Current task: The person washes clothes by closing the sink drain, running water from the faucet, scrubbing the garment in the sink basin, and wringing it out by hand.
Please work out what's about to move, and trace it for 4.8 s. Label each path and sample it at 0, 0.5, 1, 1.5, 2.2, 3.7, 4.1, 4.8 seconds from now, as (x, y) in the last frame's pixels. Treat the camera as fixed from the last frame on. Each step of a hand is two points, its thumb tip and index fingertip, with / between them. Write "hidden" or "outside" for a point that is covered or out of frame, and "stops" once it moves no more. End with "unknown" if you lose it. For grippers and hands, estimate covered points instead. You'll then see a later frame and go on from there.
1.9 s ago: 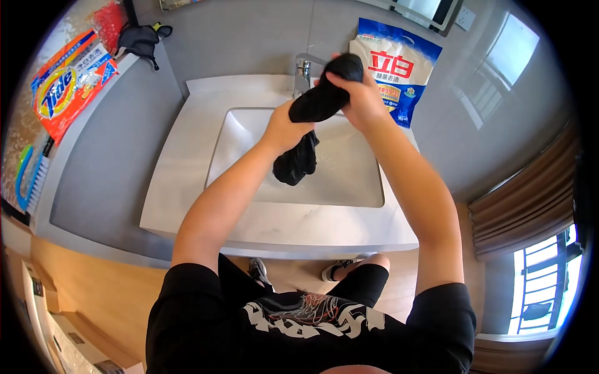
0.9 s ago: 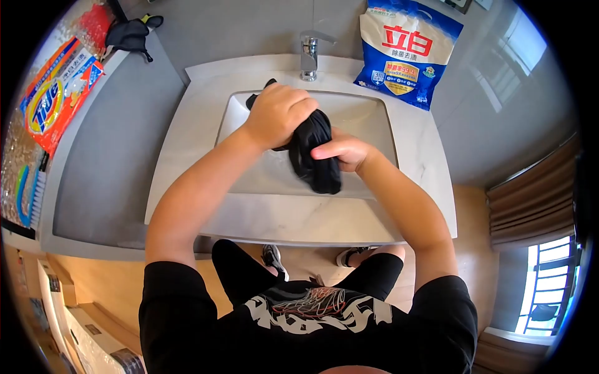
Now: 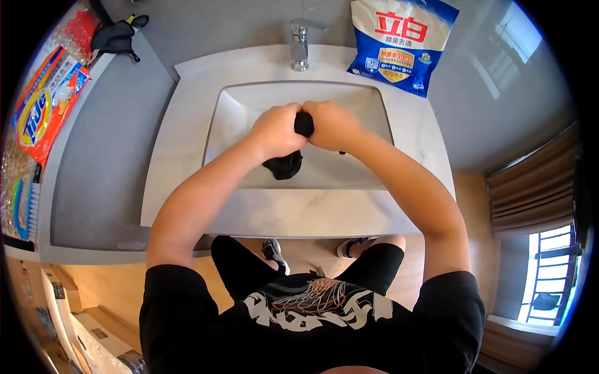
wet black garment: (301, 126) (304, 141) (290, 130) (290, 152) (291, 150) (293, 122) (296, 105) (303, 112)
left hand: (303, 139)/(301, 125) (296, 129)/(300, 114) (289, 139)/(291, 131) (298, 168)/(295, 163) (279, 150)/(295, 133) (293, 97)/(298, 119) (297, 76)/(307, 73) (317, 78)/(308, 81)
right hand: (310, 140)/(307, 124) (335, 129)/(296, 132) (315, 120)/(312, 118) (302, 126)/(301, 122) (322, 137)/(281, 154) (300, 100)/(321, 61) (296, 123)/(282, 123) (292, 138)/(292, 125)

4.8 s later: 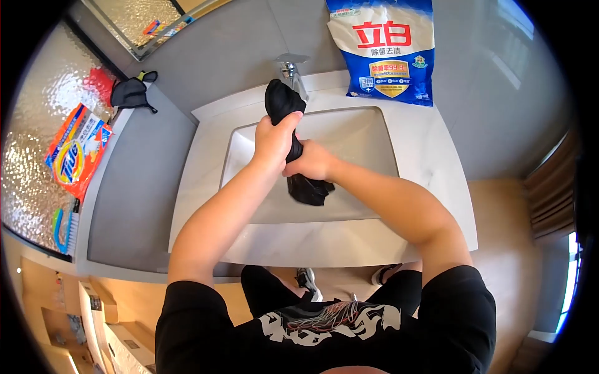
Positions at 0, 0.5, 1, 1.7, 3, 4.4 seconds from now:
wet black garment: (294, 148) (289, 170) (297, 174) (306, 169) (250, 10) (221, 18)
left hand: (298, 114)/(293, 117) (281, 161)/(251, 106) (274, 149)/(267, 140) (302, 201)/(310, 188) outside (198, 26)/(214, 27)
right hand: (286, 174)/(289, 160) (303, 195)/(290, 198) (312, 194)/(294, 198) (307, 139)/(305, 129) outside/(230, 41) (236, 21)/(223, 8)

